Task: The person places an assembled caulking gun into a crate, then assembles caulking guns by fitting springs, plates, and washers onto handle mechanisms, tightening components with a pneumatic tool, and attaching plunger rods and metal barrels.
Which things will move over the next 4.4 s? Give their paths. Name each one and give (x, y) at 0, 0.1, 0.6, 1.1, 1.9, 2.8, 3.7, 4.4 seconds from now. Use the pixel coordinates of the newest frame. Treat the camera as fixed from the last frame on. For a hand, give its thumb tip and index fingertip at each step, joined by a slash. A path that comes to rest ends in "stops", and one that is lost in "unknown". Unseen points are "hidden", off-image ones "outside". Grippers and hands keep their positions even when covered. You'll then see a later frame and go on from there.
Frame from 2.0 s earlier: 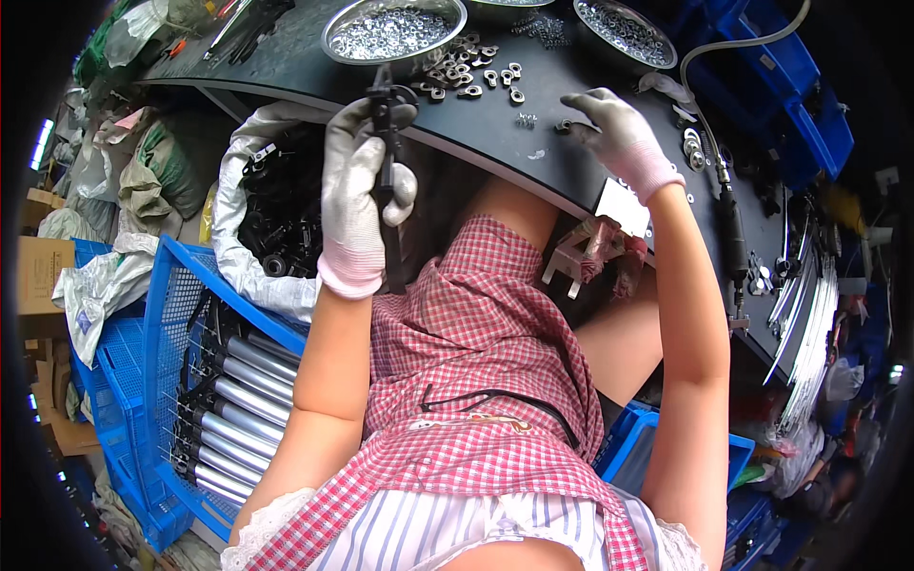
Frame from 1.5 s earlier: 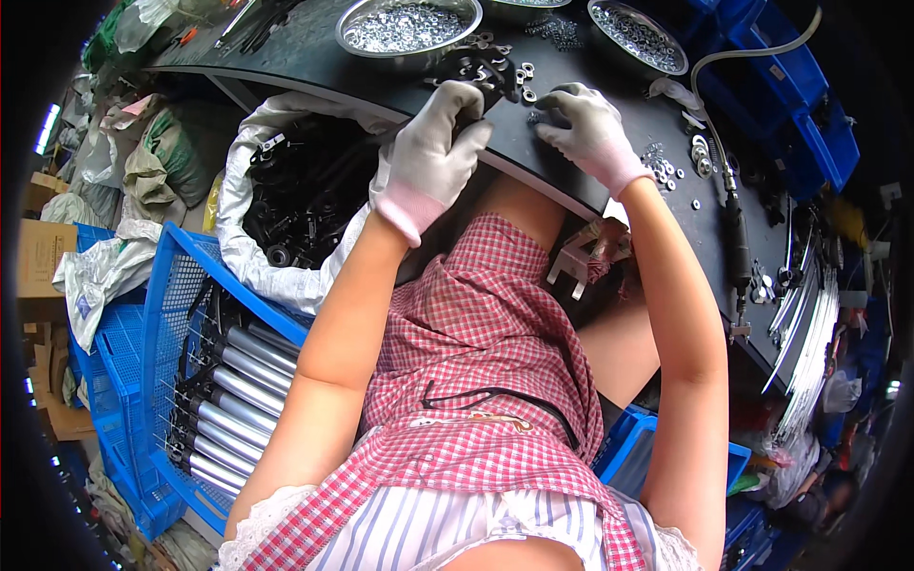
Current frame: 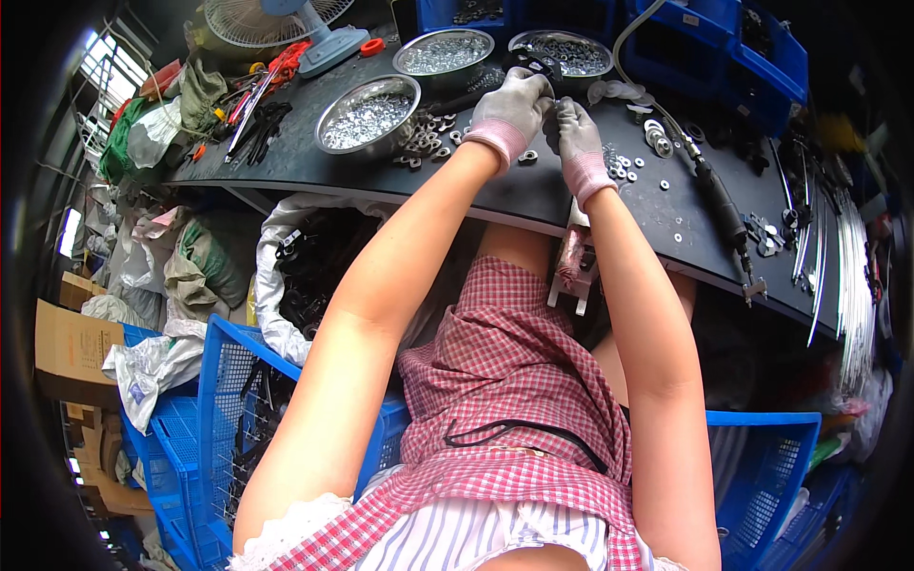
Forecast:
black caulking gun handle frame: (517, 69) (522, 72) (522, 79) (525, 79) (533, 72) (528, 78) (522, 115) (507, 121)
left hand: (543, 103)/(542, 98) (546, 102)/(545, 98) (543, 94)/(541, 93) (544, 101)/(537, 101) (550, 92)/(543, 94) (544, 100)/(545, 94) (520, 146)/(535, 132) (552, 122)/(549, 119)
right hand: (560, 95)/(545, 110) (559, 94)/(551, 109) (554, 98)/(553, 106) (552, 99)/(543, 112) (556, 100)/(552, 109) (554, 103)/(550, 109) (580, 98)/(564, 116) (566, 104)/(557, 130)

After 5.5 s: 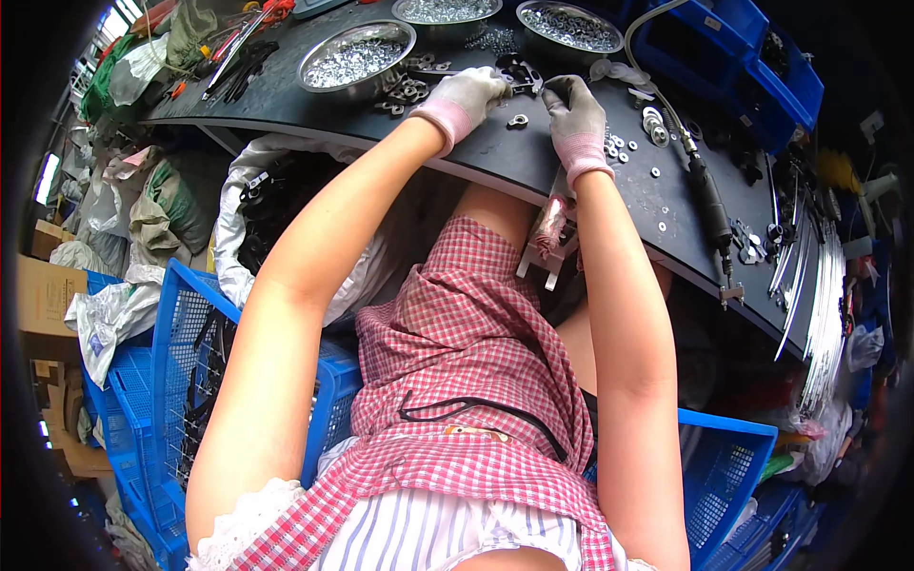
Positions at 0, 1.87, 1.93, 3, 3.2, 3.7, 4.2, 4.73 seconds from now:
black caulking gun handle frame: (511, 74) (511, 74) (511, 74) (543, 130) (539, 156) (493, 213) (487, 206) (515, 173)
small coil spring: hidden hidden hidden (509, 190) (509, 197) (508, 214) (507, 230) (530, 212)
small coil spring: hidden (541, 85) (540, 86) (536, 118) hidden hidden hidden hidden
left hand: (494, 103)/(501, 95) (529, 89)/(528, 72) (492, 55)/(501, 41) (485, 136)/(508, 97) (483, 213)/(484, 175) (483, 230)/(493, 190) (475, 244)/(496, 193) (503, 228)/(513, 197)
right hand: (545, 91)/(551, 87) (571, 91)/(577, 90) (568, 88)/(574, 88) (525, 178)/(499, 179) (507, 222)/(507, 215) (462, 320)/(465, 301) (506, 249)/(522, 226) (552, 220)/(540, 215)

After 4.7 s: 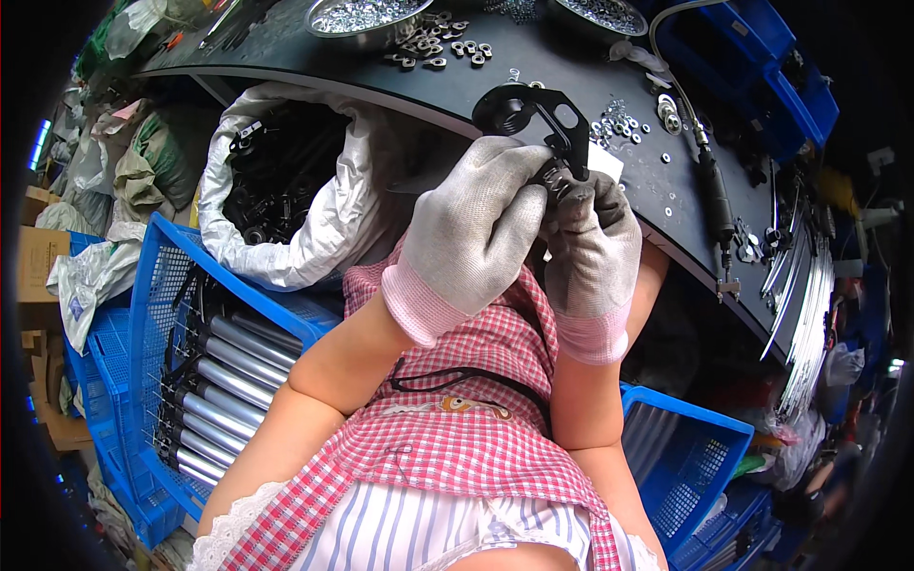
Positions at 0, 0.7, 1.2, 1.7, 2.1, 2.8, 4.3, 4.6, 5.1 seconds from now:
black caulking gun handle frame: (540, 136) (523, 137) (534, 149) (564, 103) (538, 102) (518, 104) (405, 163) (403, 149) (519, 108)
flat silver release plate: hidden hidden hidden hidden (555, 178) (526, 153) (420, 193) (415, 179) (522, 170)
small coil spring: (554, 177) (546, 178) (544, 202) (576, 135) (549, 132) hidden hidden hidden hidden
left hand: (523, 191)/(537, 160) (526, 191)/(533, 156) (536, 193)/(548, 172) (562, 139)/(571, 125) (541, 136)/(549, 125) (513, 123)/(534, 122) (420, 218)/(409, 170) (412, 203)/(397, 151) (487, 192)/(511, 106)
right hand: (578, 188)/(562, 183) (561, 184)/(548, 186) (704, 218)/(700, 206) (756, 217)/(760, 210) (563, 161)/(590, 103) (534, 136)/(591, 83) (563, 80)/(553, 70) (545, 96)/(537, 84) (542, 148)/(550, 127)

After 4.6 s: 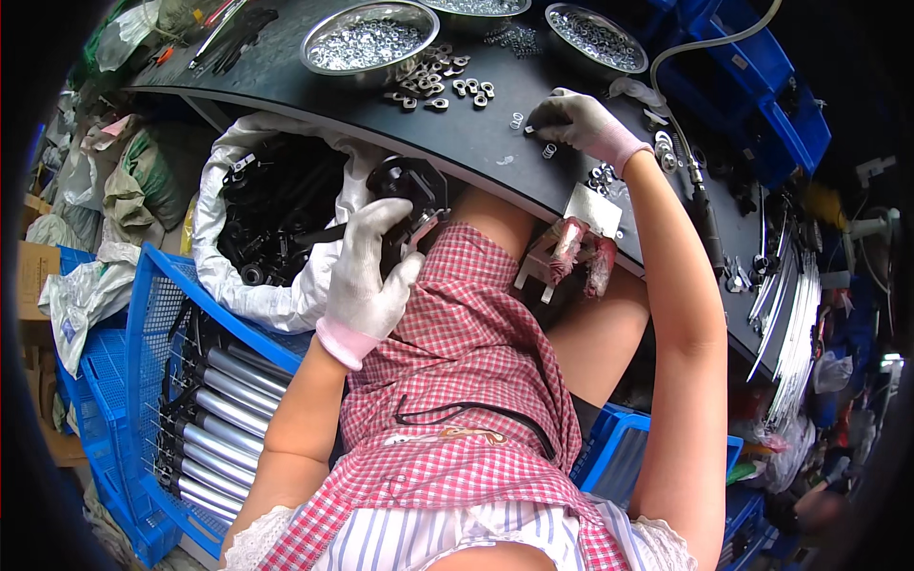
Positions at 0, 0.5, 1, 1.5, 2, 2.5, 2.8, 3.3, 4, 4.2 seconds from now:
black caulking gun handle frame: (407, 197) (530, 170) (548, 215) (521, 214) (476, 194) (497, 173) (572, 179) (598, 276) (584, 312) (570, 309)
flat silver release plate: (421, 231) (531, 232) (552, 282) (523, 259) (481, 229) (502, 206) (562, 217) (538, 255) (533, 303) (516, 301)
small metal drive plate: (531, 128) hidden hidden hidden hidden hidden hidden (636, 291) (608, 316) (591, 309)
long steel plunger rod: hidden hidden hidden hidden (765, 328) (760, 335) (773, 377) (708, 258) (691, 285) (682, 291)
small coil spring: hidden hidden hidden hidden hidden hidden hidden (556, 251) (550, 297) (533, 295)
small coil spring: hidden hidden hidden hidden hidden hidden hidden (648, 258) (627, 308) (609, 302)
left hand: (418, 254)/(404, 204) (493, 245)/(528, 179) (504, 279)/(565, 236) (489, 267)/(536, 216) (451, 246)/(472, 179) (474, 222)/(496, 150) (540, 255)/(570, 157) (486, 337)/(593, 246) (496, 362)/(580, 271) (487, 354)/(559, 271)
right hand: (545, 134)/(537, 121) (551, 211)/(561, 193) (563, 252)/(570, 230) (780, 309)/(779, 308) (780, 344)/(783, 354) (766, 326)/(771, 331) (803, 330)/(798, 334) (772, 298)/(759, 286) (751, 302)/(734, 291) (743, 303)/(729, 298)

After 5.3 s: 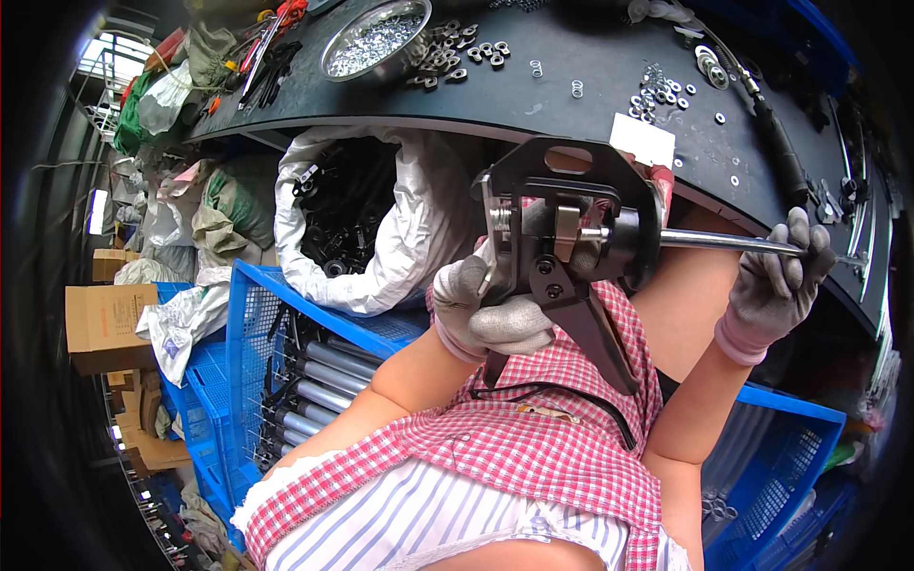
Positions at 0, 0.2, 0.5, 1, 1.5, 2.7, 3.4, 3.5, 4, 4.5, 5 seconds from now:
black caulking gun handle frame: (560, 236) (559, 242) (577, 236) (556, 238) (520, 236) (490, 289) (529, 342) (534, 342) (519, 377) (525, 303) (529, 159)
flat silver release plate: (488, 236) (483, 240) (510, 224) (501, 214) (469, 214) (466, 264) (523, 312) (536, 316) (521, 354) (496, 264) (460, 137)
small metal drive plate: (566, 231) (561, 238) (584, 229) (566, 234) (529, 229) (507, 280) hidden hidden hidden hidden (557, 146)
long steel plunger rod: (728, 243) (722, 243) (726, 248) (707, 249) (680, 255) (648, 296) hidden hidden hidden (682, 313) (688, 222)
small coil spring: (501, 221) (496, 225) (524, 220) (511, 223) (480, 218) hidden hidden hidden hidden (547, 267) (497, 129)
left hand: (483, 251)/(576, 191) (479, 256)/(579, 189) (454, 275)/(569, 194) (443, 264)/(560, 216) (436, 236)/(526, 212) (447, 280)/(509, 284) (466, 352)/(541, 317) (478, 373)/(543, 318) (458, 374)/(551, 325) (473, 303)/(544, 298) (474, 152)/(555, 156)
right hand: (830, 254)/(816, 240) (832, 260)/(814, 250) (833, 273)/(820, 251) (795, 271)/(773, 258) (746, 264)/(714, 266) (683, 317)/(648, 279) (658, 352)/(650, 341) (658, 343)/(654, 334) (680, 347)/(689, 279) (672, 329)/(663, 297) (718, 271)/(706, 244)

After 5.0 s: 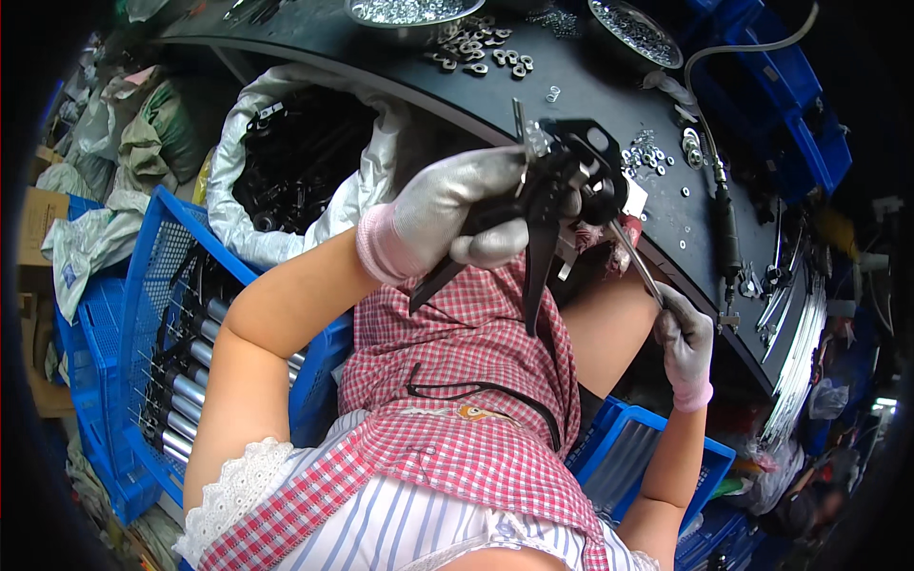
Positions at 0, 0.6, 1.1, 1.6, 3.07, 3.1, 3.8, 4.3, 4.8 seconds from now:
black caulking gun handle frame: (560, 178) (571, 26) (567, 35) outside (588, 100) (590, 99) (493, 45) (530, 57) (547, 77)
flat silver release plate: (520, 136) (620, 89) (592, 95) (592, 95) hidden hidden (608, 98) (553, 152) (574, 157)
long steel plunger rod: (638, 266) (584, 357) (545, 360) (529, 363) stops
small coil spring: (537, 140) (592, 110) (614, 99) hidden (598, 141) (594, 144) (514, 93) (550, 99) (551, 110)
left hand: (520, 153)/(575, 183) (582, 69)/(614, 57) (583, 63)/(603, 42) outside (584, 157)/(596, 123) (580, 158)/(589, 126) (491, 83)/(495, 65) (539, 103)/(545, 83) (544, 115)/(560, 94)
right hand: (657, 311)/(648, 287) (574, 361)/(567, 337) (533, 360)/(520, 337) (646, 105)/(649, 96) (632, 147)/(612, 89) (621, 149)/(602, 92) (594, 83)/(592, 74) (551, 160)/(581, 161) (575, 154)/(601, 161)

